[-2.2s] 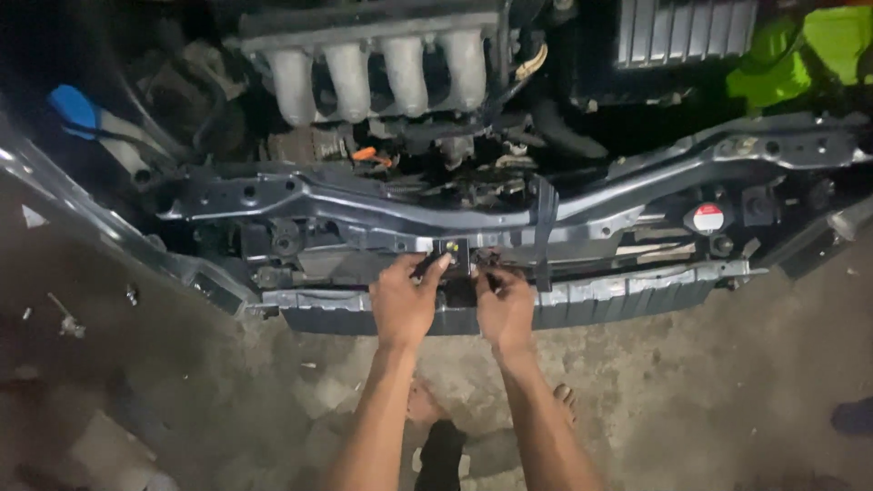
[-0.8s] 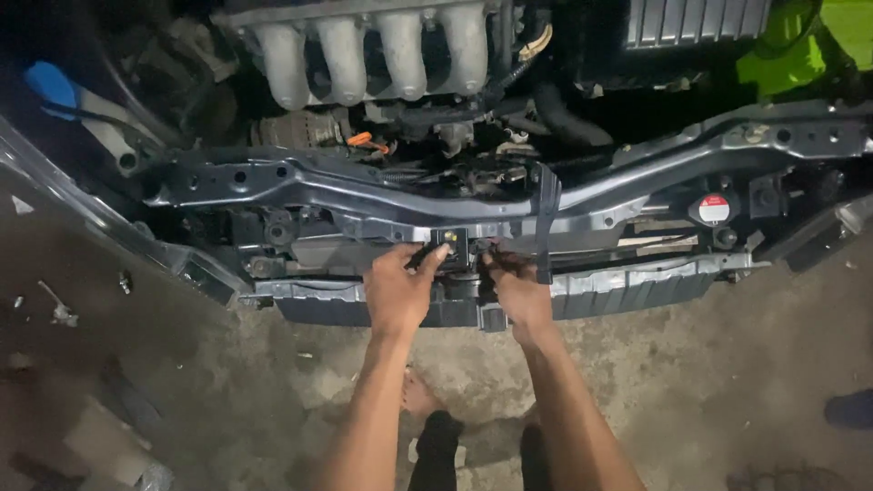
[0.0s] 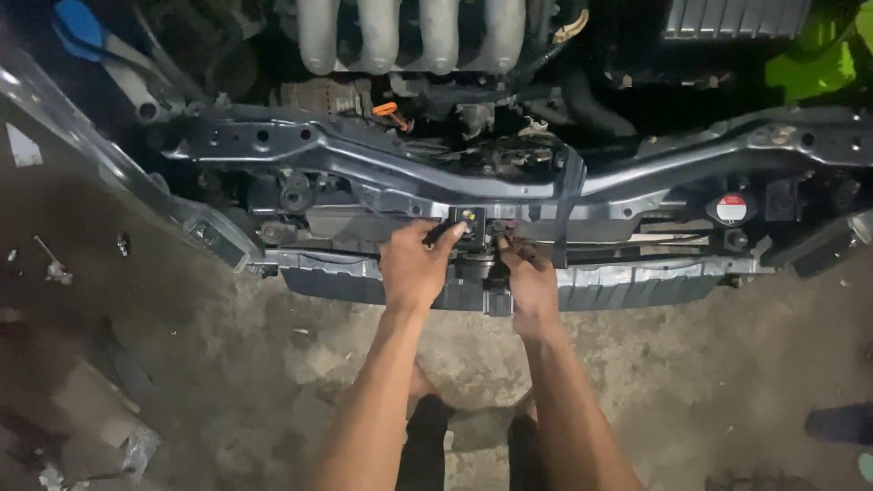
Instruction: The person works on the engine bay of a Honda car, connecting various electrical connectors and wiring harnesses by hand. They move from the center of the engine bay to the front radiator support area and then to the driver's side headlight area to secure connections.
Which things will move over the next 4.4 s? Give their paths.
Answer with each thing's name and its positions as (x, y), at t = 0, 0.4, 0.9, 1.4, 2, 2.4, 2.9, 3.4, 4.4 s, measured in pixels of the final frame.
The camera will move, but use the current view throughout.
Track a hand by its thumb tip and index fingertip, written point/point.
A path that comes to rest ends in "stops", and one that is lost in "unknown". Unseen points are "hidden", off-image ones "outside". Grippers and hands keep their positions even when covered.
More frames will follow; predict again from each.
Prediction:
left hand: (460, 226)/(436, 226) (449, 230)/(431, 227) (426, 222)/(413, 225) (389, 212)/(385, 213) (376, 210)/(369, 205) (412, 233)/(405, 227) (377, 204)/(380, 199) (375, 101)/(366, 103) (379, 90)/(367, 99)
right hand: (497, 241)/(503, 237) (490, 244)/(501, 244) (439, 245)/(451, 238) (441, 229)/(447, 218) (462, 245)/(479, 235) (448, 233)/(478, 231) (464, 229)/(483, 219) (442, 126)/(442, 125) (493, 107)/(517, 136)

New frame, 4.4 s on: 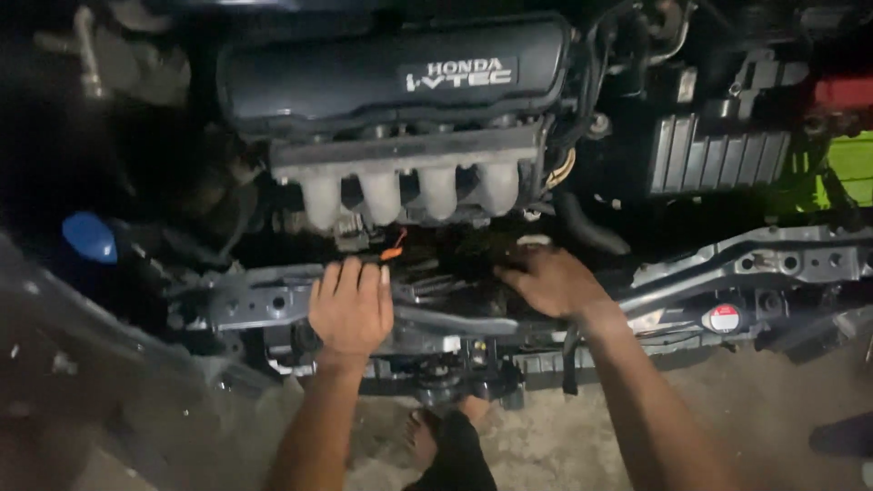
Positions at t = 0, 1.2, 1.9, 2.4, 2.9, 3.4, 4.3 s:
left hand: (386, 271)/(374, 272) (445, 286)/(422, 309) (445, 289)/(423, 310) (439, 296)/(430, 302) (431, 291)/(424, 308) (208, 271)/(189, 256) (212, 277)/(209, 270)
right hand: (494, 273)/(516, 281) (474, 285)/(500, 293) (576, 285)/(591, 303) (643, 289)/(648, 290) (611, 283)/(621, 292) (214, 257)/(258, 274) (256, 196)/(266, 210)

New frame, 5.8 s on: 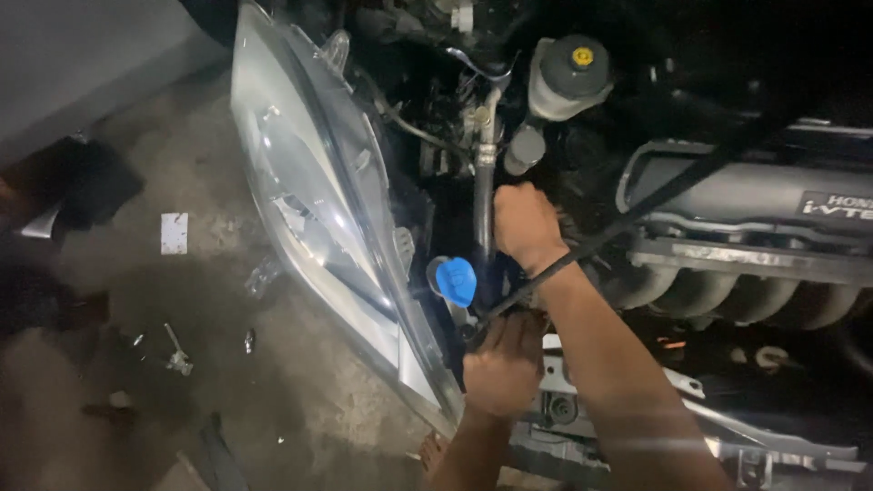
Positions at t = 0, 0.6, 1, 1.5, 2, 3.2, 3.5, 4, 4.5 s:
left hand: (531, 338)/(531, 320) (476, 359)/(497, 340) (474, 359)/(486, 349) (473, 367)/(480, 347) (400, 177)/(400, 158) (388, 145)/(389, 137) (383, 136)/(386, 130) (388, 141)/(389, 130) (390, 149)/(388, 134)
right hand: (505, 216)/(506, 221) (525, 310)/(541, 294) (532, 312)/(564, 297) (525, 338)/(559, 307) (577, 264)/(579, 286) (430, 119)/(436, 117) (415, 138)/(438, 145) (418, 149)/(430, 162) (426, 148)/(438, 162)

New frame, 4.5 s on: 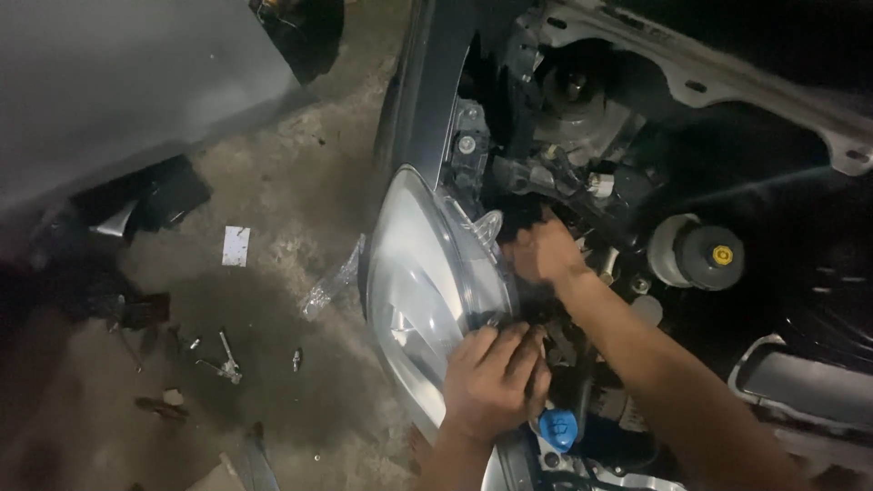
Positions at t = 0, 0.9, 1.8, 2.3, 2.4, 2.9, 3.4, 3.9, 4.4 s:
black wiring harness with connector: (557, 183) (557, 183) (557, 183) (569, 176) (570, 177) (551, 165) (545, 162) (541, 175) (546, 174)
right hand: (518, 248)/(528, 263) (542, 244)/(546, 241) (571, 228)/(579, 217) (574, 187)/(584, 185) (573, 182)/(583, 178) (541, 154)/(544, 164) (545, 155)/(558, 159) (502, 203)/(506, 219) (517, 212)/(527, 223)

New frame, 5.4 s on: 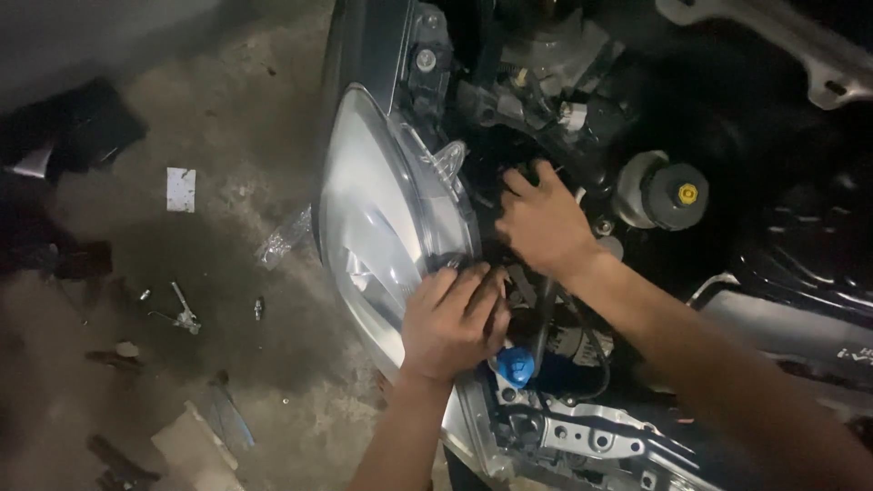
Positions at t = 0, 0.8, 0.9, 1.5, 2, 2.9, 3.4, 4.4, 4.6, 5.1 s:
black wiring harness with connector: (527, 113) (544, 115) (545, 115) (532, 99) (522, 97) (520, 98) (526, 105) (546, 156) (546, 156) hidden
left hand: (509, 299)/(503, 276) (509, 299)/(506, 278) (508, 299)/(506, 278) (510, 301)/(506, 279) (510, 299)/(507, 280) (521, 296)/(515, 276) (516, 298)/(515, 281) (516, 314)/(509, 301) (521, 354)/(523, 337) outside/(632, 471)
right hand: (510, 221)/(513, 225) (561, 128)/(567, 125) (559, 118)/(569, 131) (531, 88)/(543, 93) (528, 82)/(538, 64) (520, 93)/(518, 78) (531, 116)/(521, 77) (652, 418)/(653, 401) (680, 479)/(689, 456) (678, 490)/(698, 456)

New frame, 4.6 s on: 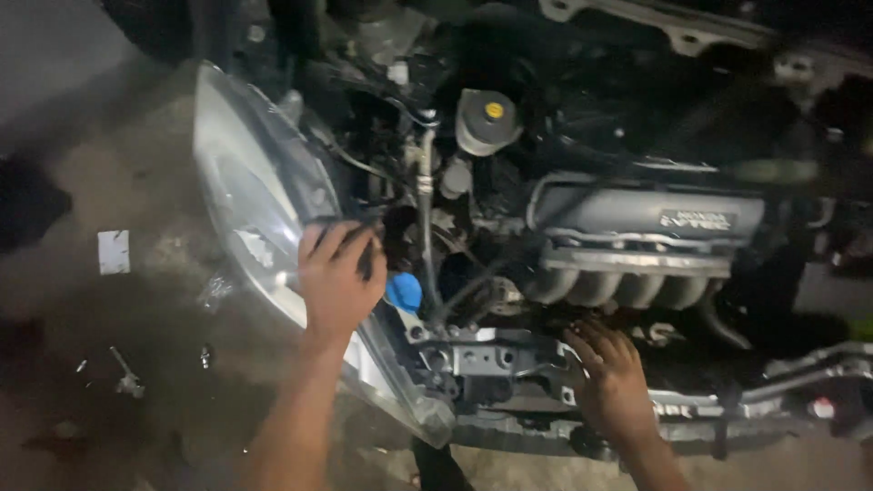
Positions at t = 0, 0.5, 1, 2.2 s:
left hand: (372, 239)/(374, 227) (536, 405)/(530, 363) (543, 410)/(526, 358) (846, 267)/outside
right hand: (568, 356)/(566, 330) (588, 385)/(597, 350) (610, 417)/(620, 369) outside

